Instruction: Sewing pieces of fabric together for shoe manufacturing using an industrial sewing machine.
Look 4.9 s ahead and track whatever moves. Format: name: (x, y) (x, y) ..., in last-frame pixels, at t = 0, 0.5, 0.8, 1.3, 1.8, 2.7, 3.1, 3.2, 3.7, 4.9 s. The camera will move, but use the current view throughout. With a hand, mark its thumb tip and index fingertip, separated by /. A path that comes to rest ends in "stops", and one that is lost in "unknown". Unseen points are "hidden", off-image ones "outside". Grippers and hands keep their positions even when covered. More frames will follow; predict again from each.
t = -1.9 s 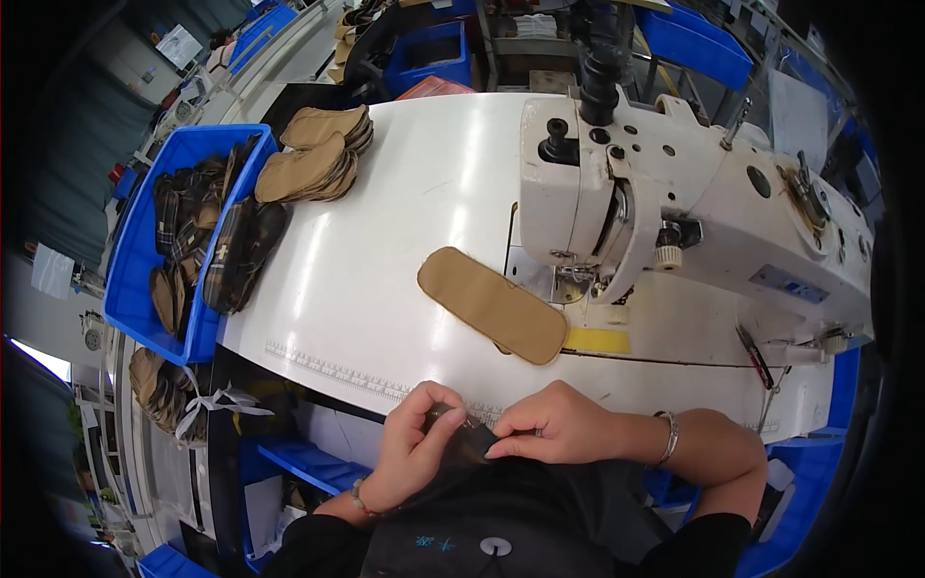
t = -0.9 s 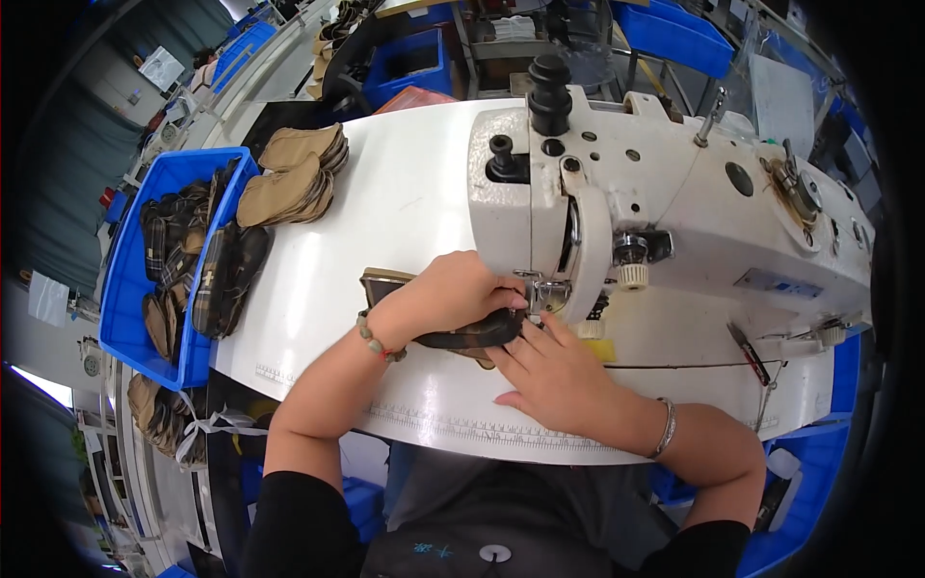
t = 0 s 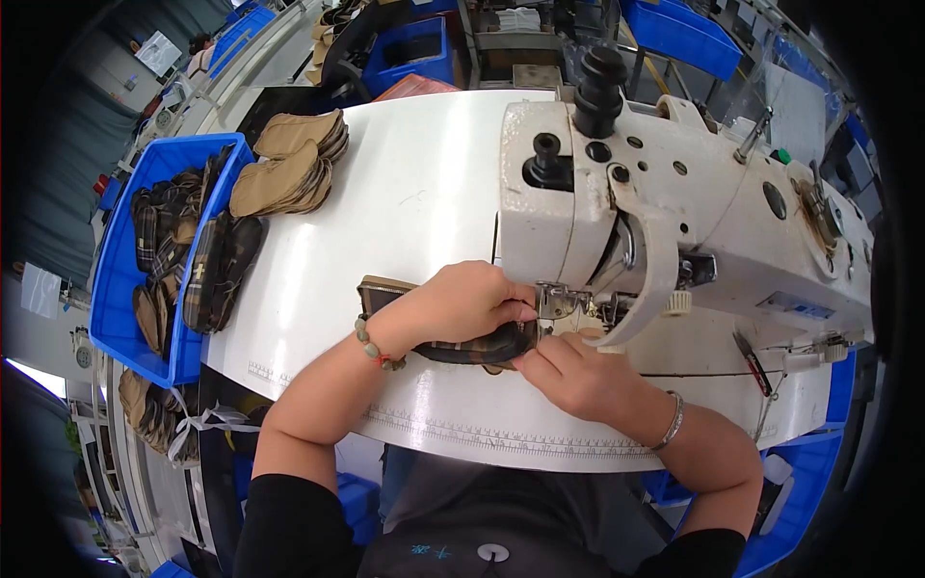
dark plaid fabric shoe upper: (451, 332) (443, 333) (445, 330) (447, 333) (447, 333) (461, 297) (454, 299) (453, 298) (454, 288) (455, 297)
left hand: (529, 310)/(531, 306) (530, 317)/(525, 309) (527, 320)/(527, 309) (527, 319)/(526, 309) (522, 324)/(524, 309) (532, 262)/(547, 243) (505, 312)/(524, 292) (514, 326)/(532, 306) (523, 315)/(532, 297) (531, 305)/(538, 290)
right hand: (540, 372)/(532, 354) (543, 374)/(533, 356) (548, 379)/(538, 360) (547, 382)/(539, 363) (551, 385)/(538, 356) (568, 344)/(557, 318) (560, 347)/(545, 323) (554, 339)/(546, 320) (556, 331)/(551, 316) (566, 329)/(553, 311)

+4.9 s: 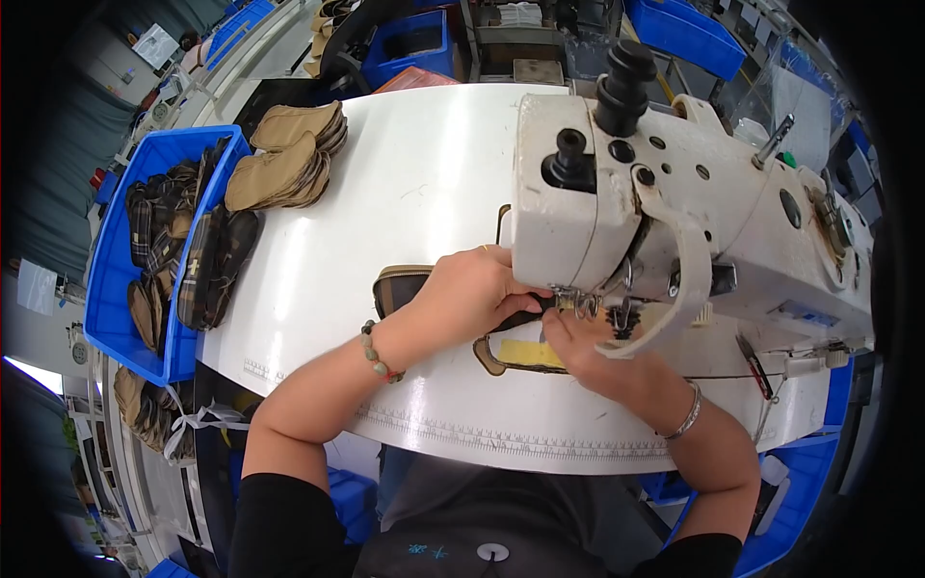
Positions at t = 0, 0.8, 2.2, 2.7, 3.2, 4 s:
dark plaid fabric shoe upper: (457, 295) (456, 297) (458, 340) (467, 349) (489, 362) (487, 371)
tan fabric sole piece: hidden hidden hidden hidden (479, 370) (495, 396)
left hand: (534, 304)/(541, 289) (531, 297)/(541, 272) (525, 287)/(537, 265) (532, 292)/(536, 264) (528, 290)/(529, 262) (509, 305)/(514, 284)
right hand: (569, 328)/(556, 311) (554, 331)/(555, 326) (551, 325)/(547, 312) (546, 326)/(548, 320) (556, 336)/(561, 333) (537, 395)/(535, 370)

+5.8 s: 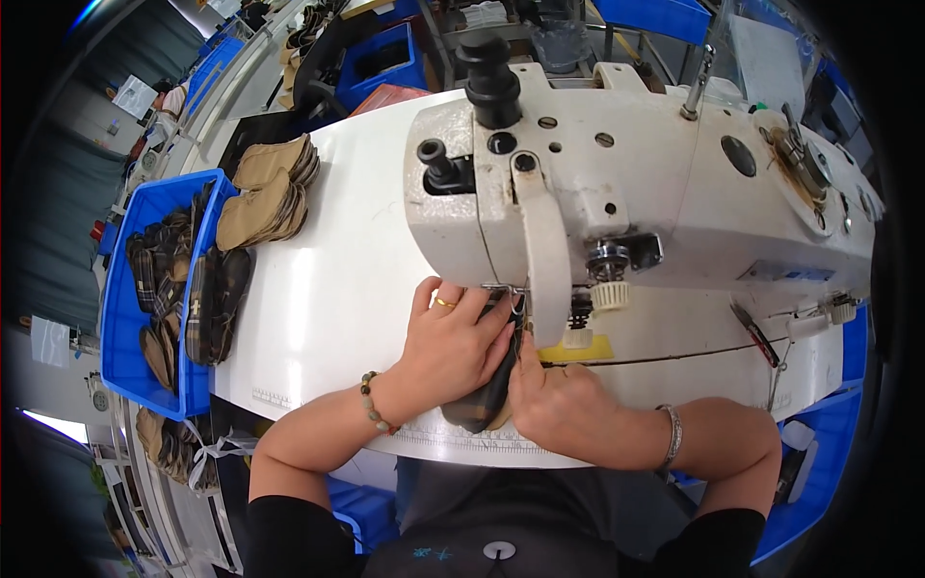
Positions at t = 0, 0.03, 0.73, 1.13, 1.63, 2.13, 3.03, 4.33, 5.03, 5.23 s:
dark plaid fabric shoe upper: (487, 368) (487, 368) (490, 378) (489, 374) (480, 351) (488, 348) (494, 349) (496, 318) (500, 306) (505, 310)
left hand: (499, 328)/(503, 296) (501, 329)/(506, 297) (511, 355)/(525, 316) (511, 342)/(525, 309) (491, 409)/(508, 345) (471, 410)/(506, 370) (500, 409)/(522, 373) (512, 366)/(520, 344) (512, 334)/(518, 311) (491, 331)/(501, 310)
right hand: (534, 393)/(533, 362) (534, 393)/(533, 363) (536, 413)/(540, 391) (535, 402)/(540, 380) (529, 398)/(526, 368) (521, 412)/(534, 403) (523, 433)/(540, 432) (530, 408)/(529, 384) (527, 373)/(527, 349) (532, 362)/(528, 340)

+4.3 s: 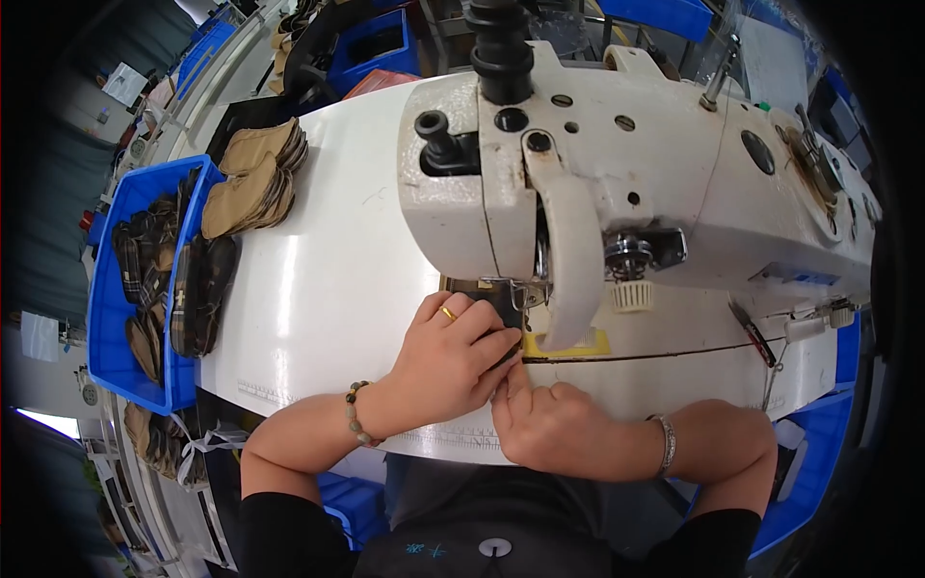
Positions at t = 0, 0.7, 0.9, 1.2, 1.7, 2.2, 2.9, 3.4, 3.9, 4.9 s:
dark plaid fabric shoe upper: (488, 311) (493, 299) (498, 303) (500, 294) (501, 295) (478, 260) (472, 235) (484, 233) (480, 238) (479, 240)
left hand: (505, 360)/(513, 339) (505, 328)/(512, 304) (483, 324)/(494, 303) (481, 314)/(487, 305) (486, 302)/(488, 295) (488, 297)/(493, 294) (498, 300)/(499, 293) (503, 304)/(479, 278) (507, 309)/(493, 273) (499, 316)/(487, 272)
right hand: (523, 404)/(522, 379) (520, 367)/(520, 343) (525, 356)/(521, 334) (523, 306)/(524, 304) (525, 306)/(529, 306) (522, 300)/(525, 296) (537, 302)/(547, 299) (551, 301)/(561, 303) (537, 304)/(541, 296) (539, 303)/(545, 293)

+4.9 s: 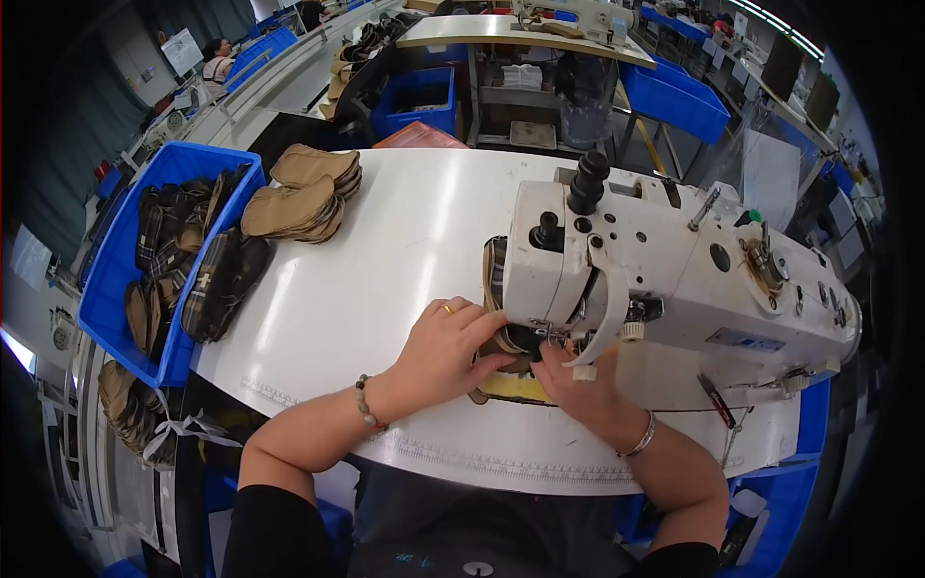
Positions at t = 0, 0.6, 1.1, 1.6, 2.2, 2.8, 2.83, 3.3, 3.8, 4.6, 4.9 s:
dark plaid fabric shoe upper: (502, 299) (492, 300) (508, 350) (510, 358) (511, 347) (512, 348) (511, 349) (513, 348) (492, 279) (477, 271) (475, 283)
left hand: (508, 364)/(507, 325) (513, 370)/(519, 345) (499, 370)/(514, 351) (498, 373)/(514, 357) (502, 357)/(508, 350) (508, 356)/(503, 350) (507, 356)/(499, 351) (509, 355)/(512, 343) (515, 349)/(525, 336) (510, 341)/(508, 326) (479, 338)/(463, 327)
right hand: (539, 360)/(546, 352) (537, 368)/(533, 351) (529, 394)/(529, 375) (523, 406)/(522, 386) (525, 382)/(524, 375) (534, 390)/(526, 366) (534, 390)/(526, 366) (539, 385)/(533, 365) (545, 377)/(535, 353) (536, 369)/(531, 364) (535, 367)/(527, 352)

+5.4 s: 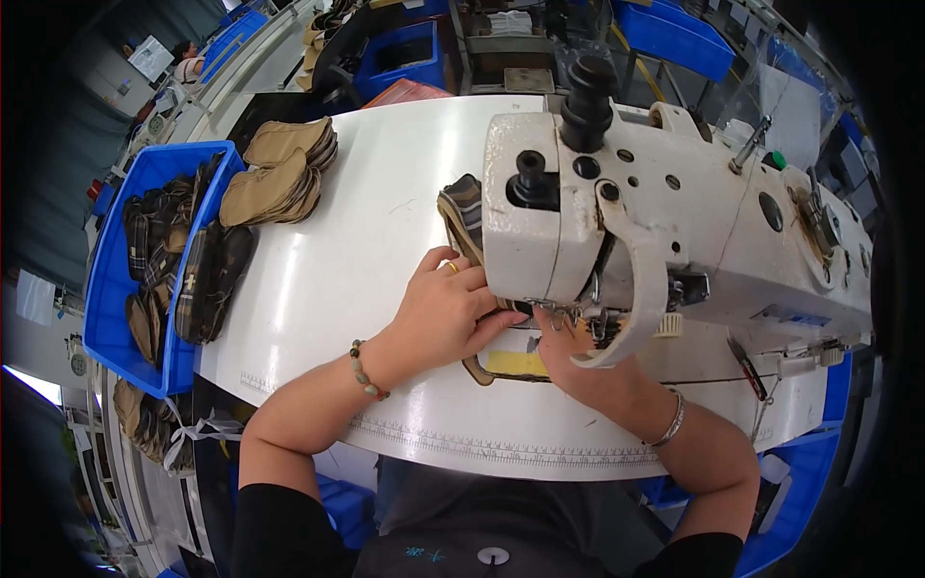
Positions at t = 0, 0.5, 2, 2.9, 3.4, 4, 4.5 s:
dark plaid fabric shoe upper: (471, 236) (462, 232) (445, 247) (460, 261) (449, 271) (446, 272) (446, 289)
left hand: (518, 316)/(498, 304) (495, 323)/(502, 310) (493, 331)/(520, 312) (501, 341)/(524, 322) (507, 337)/(525, 313) (503, 340)/(525, 318) (507, 350)/(527, 327)
right hand: (552, 330)/(540, 314) (539, 330)/(533, 315) (542, 357)/(531, 336) (549, 357)/(527, 320) (553, 358)/(543, 345) (542, 355)/(540, 354) (550, 363)/(541, 340)

